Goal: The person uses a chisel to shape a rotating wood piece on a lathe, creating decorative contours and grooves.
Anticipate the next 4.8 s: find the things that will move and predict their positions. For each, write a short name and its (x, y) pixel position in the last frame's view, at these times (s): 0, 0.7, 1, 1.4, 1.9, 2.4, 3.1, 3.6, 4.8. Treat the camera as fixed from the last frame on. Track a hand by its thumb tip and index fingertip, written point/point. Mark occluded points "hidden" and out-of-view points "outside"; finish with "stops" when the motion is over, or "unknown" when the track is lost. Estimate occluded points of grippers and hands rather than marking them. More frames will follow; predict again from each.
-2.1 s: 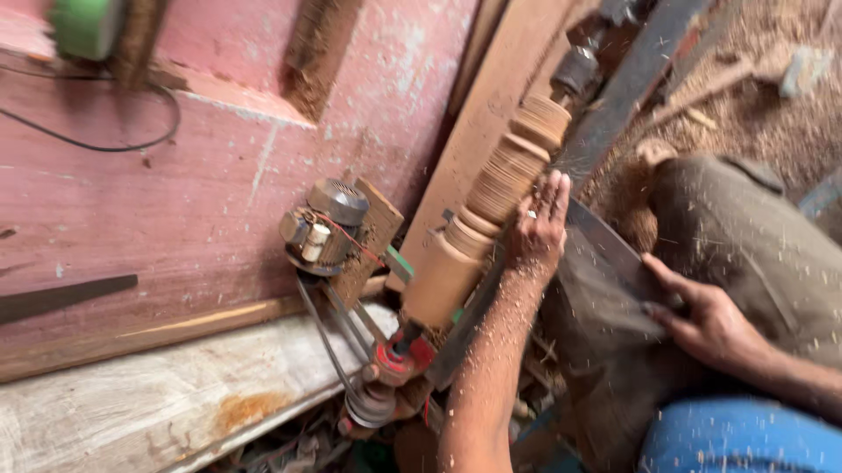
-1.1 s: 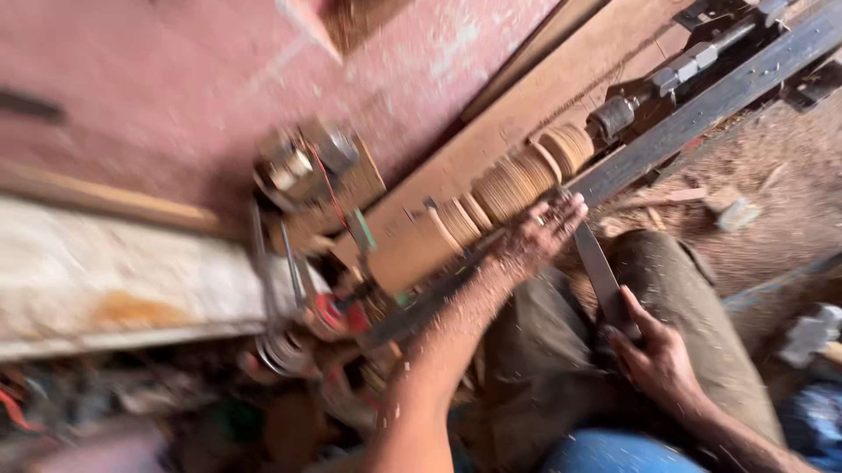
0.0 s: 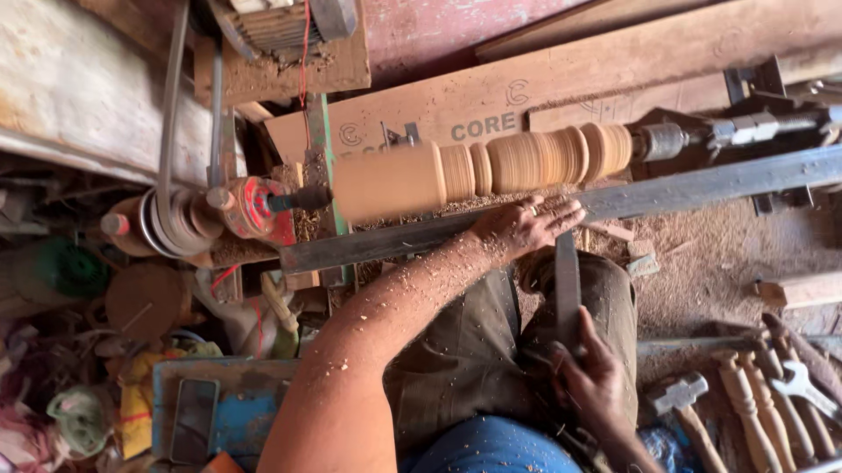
long flat steel chisel: (567, 286) (559, 279) (558, 280) (602, 276) (548, 277) (578, 277) (536, 285) (576, 277) (583, 273)
left hand: (546, 215)/(581, 213) (543, 210)/(584, 205) (548, 220)/(583, 204) (559, 239)/(586, 207) (541, 206)/(577, 196) (543, 216)/(578, 205) (536, 217)/(585, 200) (534, 220)/(581, 203) (546, 218)/(576, 195)
right hand: (557, 353)/(583, 311) (544, 341)/(572, 302) (540, 340)/(569, 303) (619, 341)/(625, 301) (530, 335)/(560, 296) (592, 340)/(601, 295) (517, 336)/(551, 299) (583, 339)/(592, 294) (579, 334)/(602, 288)

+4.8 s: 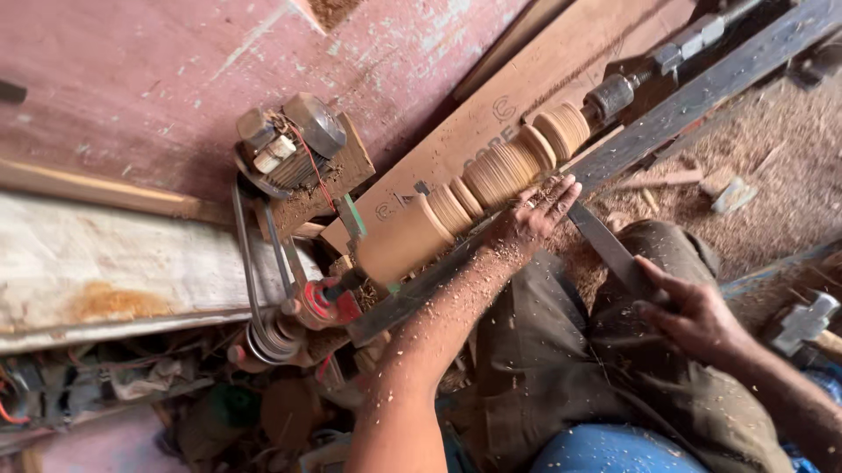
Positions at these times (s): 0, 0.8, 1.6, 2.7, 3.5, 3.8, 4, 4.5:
long flat steel chisel: (612, 251) (627, 231) (617, 249) (604, 247) (619, 244) (614, 231) (615, 214) (598, 249)
left hand: (548, 218)/(563, 189) (555, 193)/(584, 169) (541, 202)/(568, 176) (547, 214)/(570, 187) (552, 214)/(567, 184) (522, 202)/(549, 172) (518, 196)/(544, 178) (532, 211)/(555, 189)
right hand: (636, 309)/(640, 257) (666, 289)/(664, 242) (642, 313)/(648, 265) (627, 314)/(638, 266) (660, 311)/(656, 262) (666, 285)/(658, 241) (671, 259)/(655, 221) (632, 301)/(632, 256)

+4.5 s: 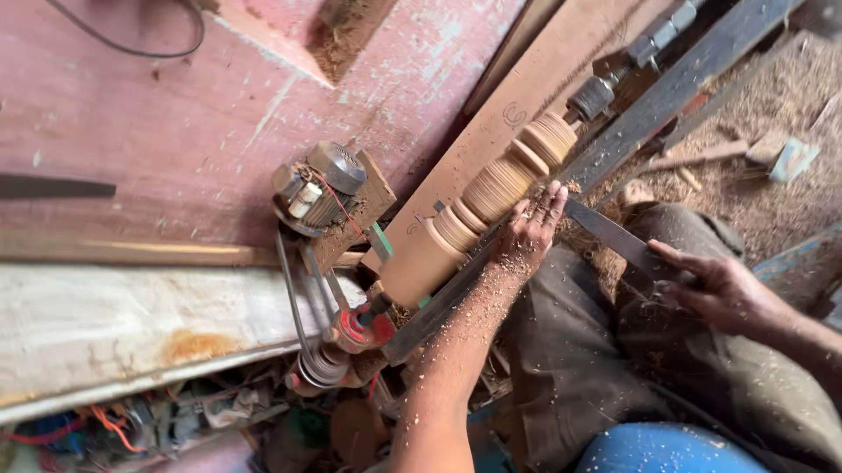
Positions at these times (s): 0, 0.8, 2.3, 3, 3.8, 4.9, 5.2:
long flat steel chisel: (618, 239) (599, 256) (666, 185) (649, 208) (643, 223) (637, 227) (654, 202)
left hand: (545, 209)/(564, 185) (554, 209)/(571, 182) (580, 201)/(576, 178) (563, 204)/(577, 179) (584, 210)/(582, 181) (564, 209)/(570, 188) (563, 209)/(567, 189)
right hand: (661, 290)/(656, 243) (614, 323)/(626, 276) (746, 217)/(718, 185) (717, 258)/(701, 226) (703, 281)/(691, 238) (696, 286)/(685, 264) (728, 234)/(699, 204)

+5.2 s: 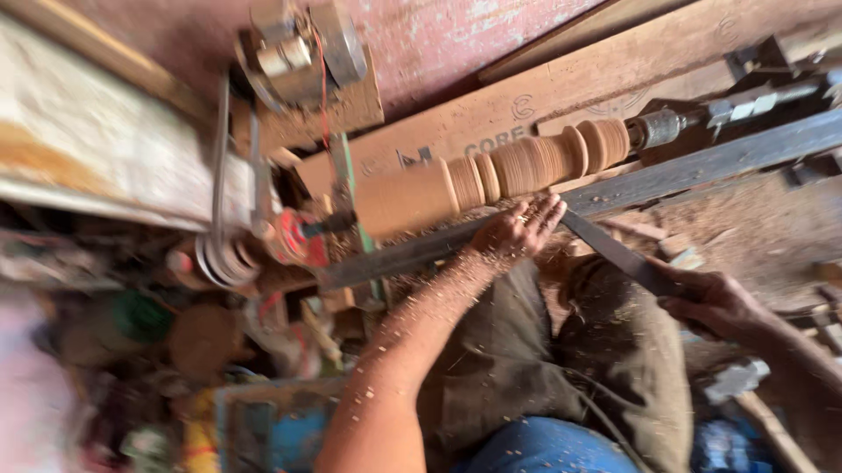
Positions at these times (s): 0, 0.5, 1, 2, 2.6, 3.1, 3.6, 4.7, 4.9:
long flat steel chisel: (616, 254) (555, 296) (597, 273) (595, 248) (573, 274) (581, 275) (589, 268) (554, 274) (558, 277)
left hand: (542, 222)/(557, 206) (533, 226)/(561, 209) (527, 230)/(561, 220) (525, 218)/(543, 203) (517, 229)/(542, 213) (533, 233)/(556, 216) (531, 236)/(553, 213) (518, 220)/(534, 205) (522, 218)/(537, 200)
right hand: (659, 308)/(648, 273) (554, 353)/(574, 313) (615, 331)/(610, 288) (640, 302)/(631, 285) (595, 330)/(599, 282) (600, 338)/(607, 293) (619, 320)/(617, 280) (576, 338)/(575, 296) (578, 336)/(586, 292)

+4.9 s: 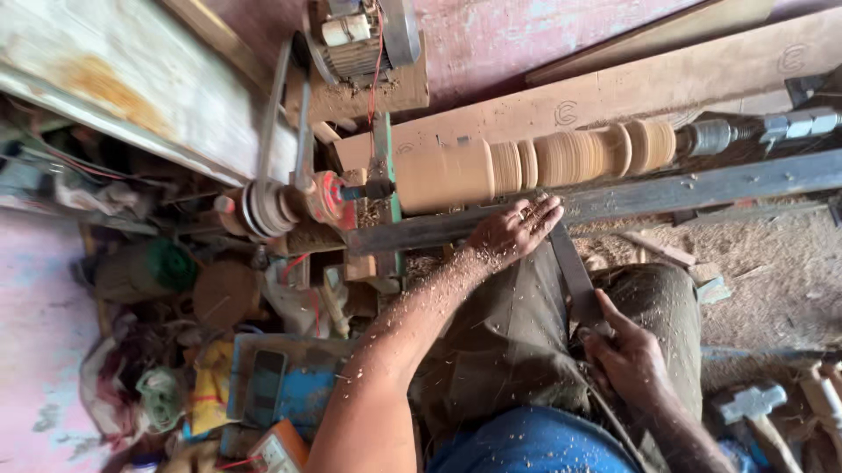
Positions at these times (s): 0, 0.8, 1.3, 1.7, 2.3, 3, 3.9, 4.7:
long flat steel chisel: (576, 276) outside outside outside hidden hidden hidden hidden
small blue chisel: hidden hidden hidden outside (657, 338) (611, 276) (643, 262) (652, 238)
wooden-handled hammer: (760, 422) (760, 422) outside (751, 435) stops
left hand: (545, 212)/(563, 194) (617, 395)/(613, 404) outside (618, 377)/(625, 358) (620, 321)/(663, 303) (595, 243)/(636, 231) (602, 241)/(651, 220) (613, 232)/(672, 213)
right hand: (590, 338)/(603, 294) outside outside outside (649, 382)/(674, 349) (599, 290)/(614, 263) (640, 285)/(637, 258) (671, 266)/(654, 250)

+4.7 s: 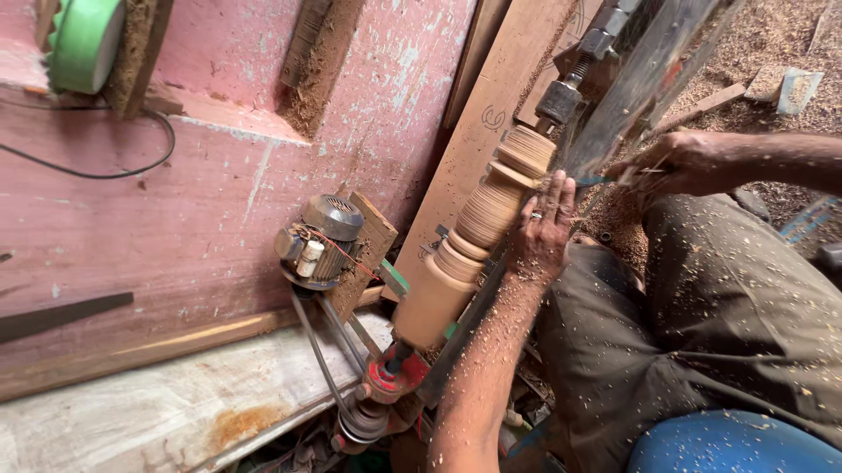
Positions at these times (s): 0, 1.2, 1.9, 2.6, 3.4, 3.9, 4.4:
small blue chisel: (605, 179) (626, 158) (616, 172) (593, 235) (587, 199) (607, 192) (611, 188)
left hand: (556, 219)/(569, 179) (576, 193)/(579, 163) (576, 198)/(568, 171) (584, 177)/(577, 164) (555, 201)/(555, 174) (567, 196)/(567, 174) (574, 194)/(562, 170)
right hand: (641, 188)/(621, 182) (652, 167)/(624, 155) (647, 183)/(621, 164) (589, 240)/(581, 214) (608, 216)/(590, 194) (626, 206)/(606, 186) (628, 195)/(607, 183)

